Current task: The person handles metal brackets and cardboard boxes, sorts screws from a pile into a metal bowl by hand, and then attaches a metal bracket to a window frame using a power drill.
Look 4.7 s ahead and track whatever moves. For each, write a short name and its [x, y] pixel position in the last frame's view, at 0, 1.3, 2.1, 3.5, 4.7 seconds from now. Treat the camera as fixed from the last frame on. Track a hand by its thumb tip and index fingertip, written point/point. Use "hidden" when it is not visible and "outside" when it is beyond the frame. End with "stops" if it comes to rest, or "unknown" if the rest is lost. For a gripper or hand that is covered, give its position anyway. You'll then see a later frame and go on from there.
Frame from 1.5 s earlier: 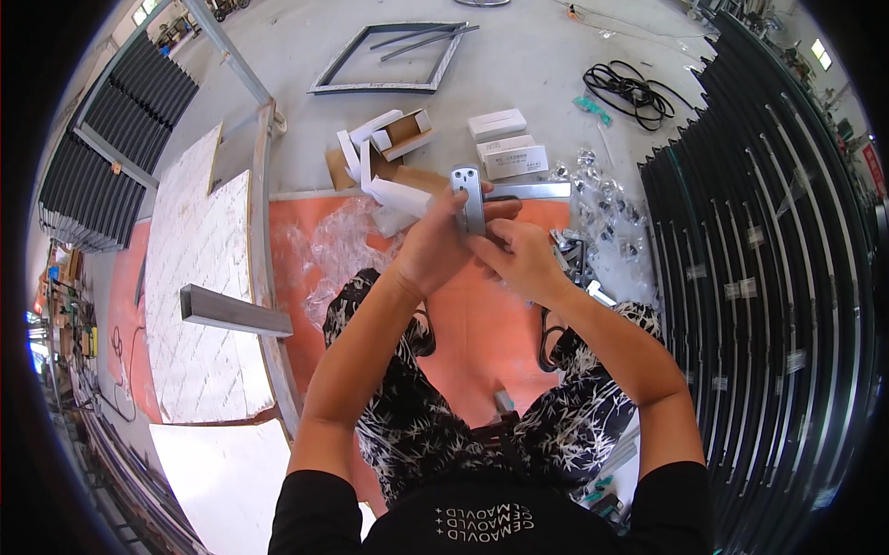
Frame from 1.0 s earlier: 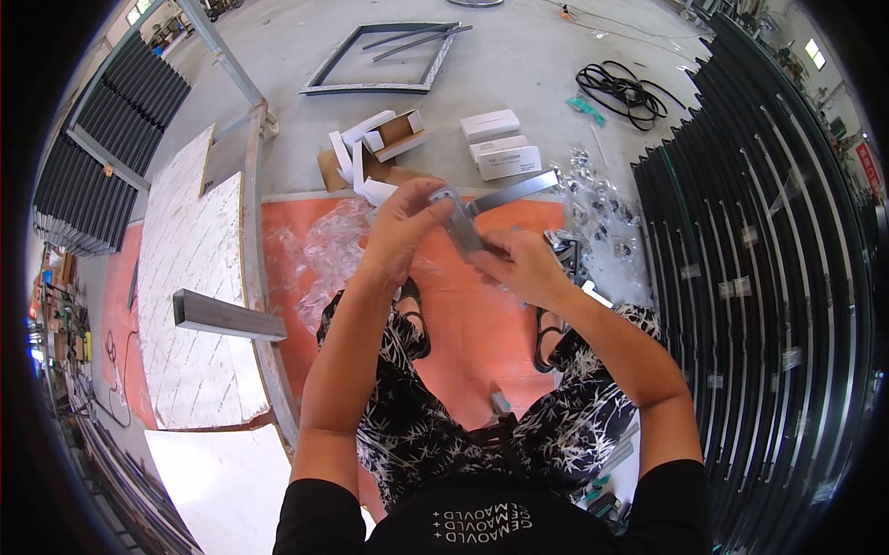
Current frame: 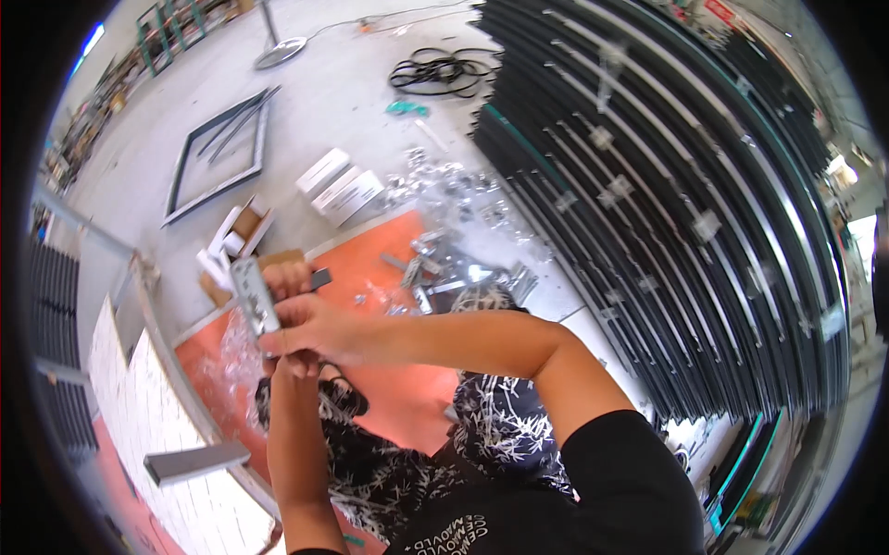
silver metal lever handle: [260, 293] [447, 327] [454, 364] [436, 323] [466, 340]
left hand: [264, 324]/[279, 295] [387, 309]/[413, 293] [415, 384]/[423, 364] [439, 310]/[437, 319] [466, 322]/[468, 325]
right hand: [268, 338]/[271, 346] [434, 370]/[445, 355] [442, 418]/[450, 400] [646, 491]/[648, 490] [672, 496]/[669, 497]

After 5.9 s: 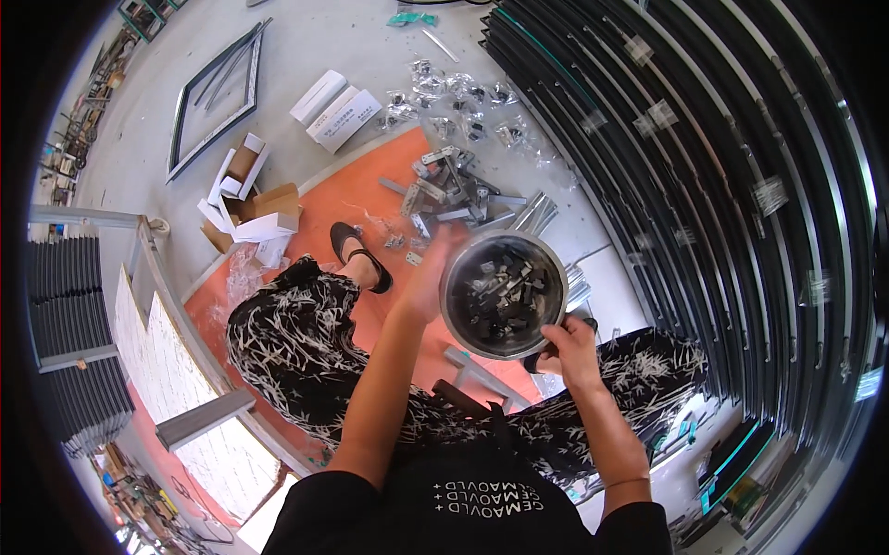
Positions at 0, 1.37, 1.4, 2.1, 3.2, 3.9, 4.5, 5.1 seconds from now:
steel bowl of small parts: [504, 294] [487, 324] [485, 324] [473, 321] [320, 391] [337, 522] stops
left hand: [448, 235]/[469, 237] [446, 295]/[457, 290] [445, 294]/[456, 289] [426, 291]/[431, 280] [341, 518]/[335, 524] [360, 529]/[316, 523] [364, 515]/[333, 500] [361, 506]/[334, 499]
right hand: [548, 325]/[542, 327] [488, 331]/[481, 315] [490, 326]/[485, 309] [515, 348]/[510, 320] [361, 447]/[345, 405] [359, 515]/[344, 499] [364, 504]/[350, 493] [361, 507]/[345, 491]

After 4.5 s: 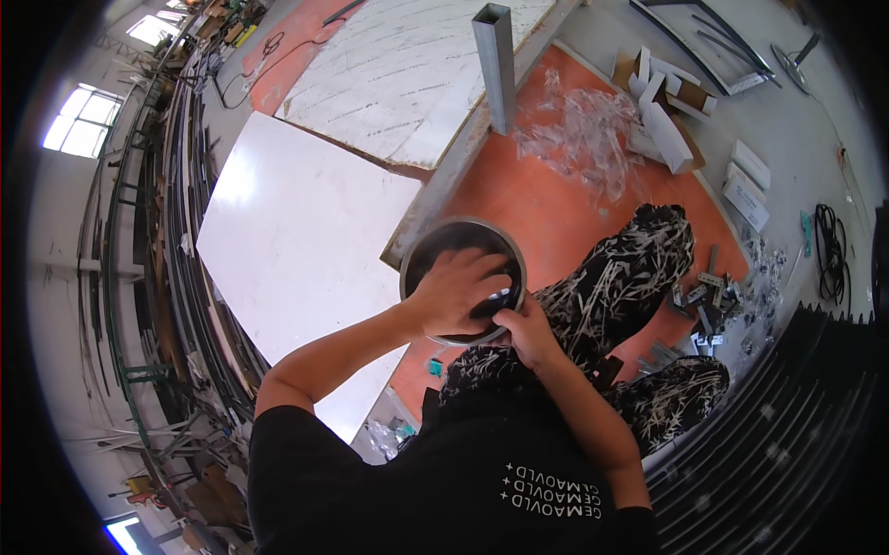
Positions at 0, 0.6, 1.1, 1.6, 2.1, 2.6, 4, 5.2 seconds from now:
steel bowl of small parts: [464, 280] [463, 278] [464, 272] [481, 254] [606, 196] [694, 210] [709, 270] [588, 192]
handful of small black and metal clips: hidden hidden [483, 276] [333, 268] [344, 312] [352, 307] stops
left hand: [484, 318]/[512, 281] [493, 310]/[515, 282] [489, 286]/[500, 265] [341, 266]/[336, 256] [351, 312]/[337, 303] [445, 265]/[439, 255] [533, 323]/[538, 322] [384, 358]/[377, 359]
right hand: [499, 314]/[495, 288] [494, 312]/[494, 282] [492, 306]/[497, 279] [504, 296]/[507, 271] [627, 259]/[631, 242] [700, 266]/[698, 254] [695, 308]/[696, 299] [618, 236]/[614, 220]

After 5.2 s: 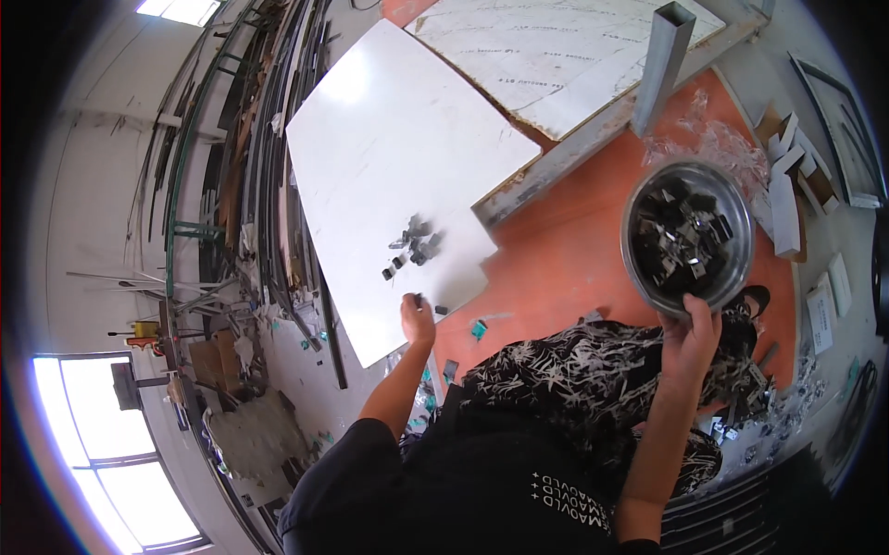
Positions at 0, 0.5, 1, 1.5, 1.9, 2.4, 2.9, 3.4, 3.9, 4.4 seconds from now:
steel bowl of small parts: [688, 237] [673, 229] [619, 245] [605, 267] [602, 263] [599, 257] [593, 245] [594, 241] [599, 242] [585, 242]
handful of small black and metal clips: hidden hidden hidden hidden hidden [623, 258] [577, 229] [423, 252] [418, 264] hidden
left hand: [426, 298]/[419, 297] [430, 265]/[413, 261] [573, 281]/[609, 228] [606, 309]/[658, 250] [622, 296]/[658, 269] [627, 286]/[650, 254] [592, 231]/[588, 206] [429, 246]/[428, 237] [410, 254]/[400, 244] [566, 284]/[579, 238]
right hand: [694, 298]/[699, 278] [682, 279]/[692, 259] [637, 306]/[651, 271] [631, 318]/[637, 283] [629, 314]/[635, 277] [628, 308]/[637, 272] [624, 290]/[626, 263] [627, 287]/[622, 269] [625, 289]/[630, 268] [612, 291]/[623, 261]

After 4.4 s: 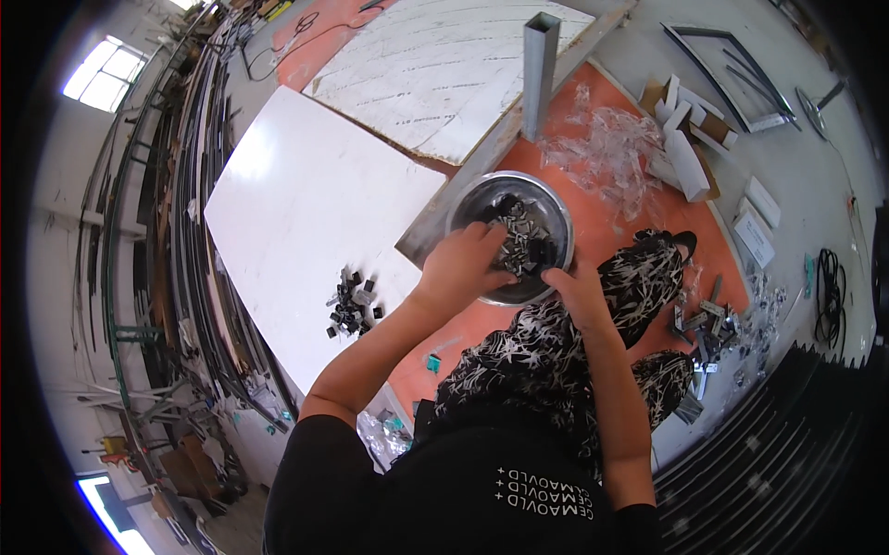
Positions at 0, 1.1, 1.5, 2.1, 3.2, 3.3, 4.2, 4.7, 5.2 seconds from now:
steel bowl of small parts: [510, 237] [503, 235] [498, 241] stops
left hand: [505, 279]/[504, 235] [521, 283]/[533, 262] [540, 309]/[528, 280] [502, 232]/[493, 233] [343, 283]/[335, 278] [370, 255]/[366, 242] [452, 257]/[461, 244] [471, 264]/[478, 254] [500, 282]/[500, 255]
right hand: [548, 270]/[548, 244] [549, 271]/[539, 241] [546, 272]/[534, 246] [543, 265]/[533, 240] [541, 265]/[537, 237] [541, 266]/[535, 238] [536, 269]/[527, 243] stops

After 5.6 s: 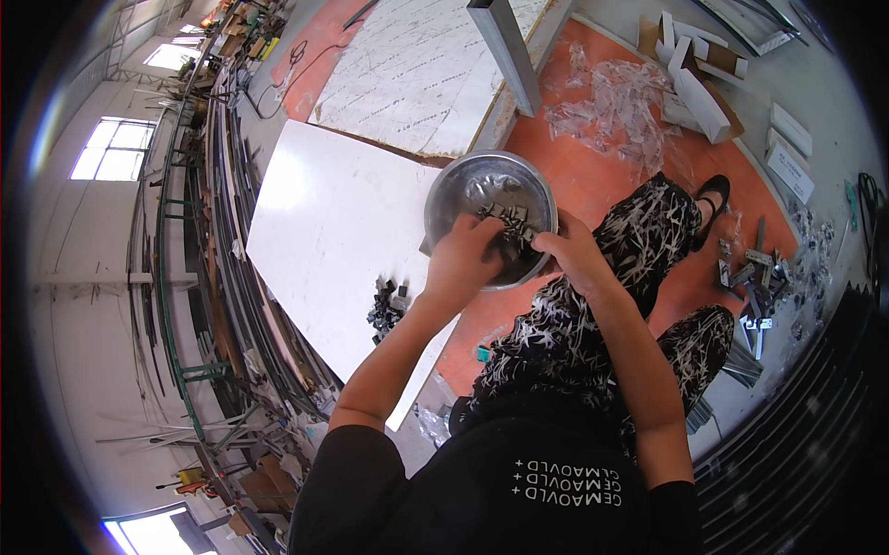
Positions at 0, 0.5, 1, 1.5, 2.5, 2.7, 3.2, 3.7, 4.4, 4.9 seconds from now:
handful of small metal clips: hidden hidden hidden hidden hidden hidden hidden [473, 209] [484, 215] [491, 220]
left hand: [495, 257]/[499, 230] [479, 230]/[485, 216] [459, 195]/[467, 186] [453, 203]/[447, 195] [379, 275]/[371, 263] [425, 234]/[426, 216] [496, 220]/[504, 204] [477, 195]/[481, 187] [487, 197]/[490, 195] [510, 228]/[514, 214]

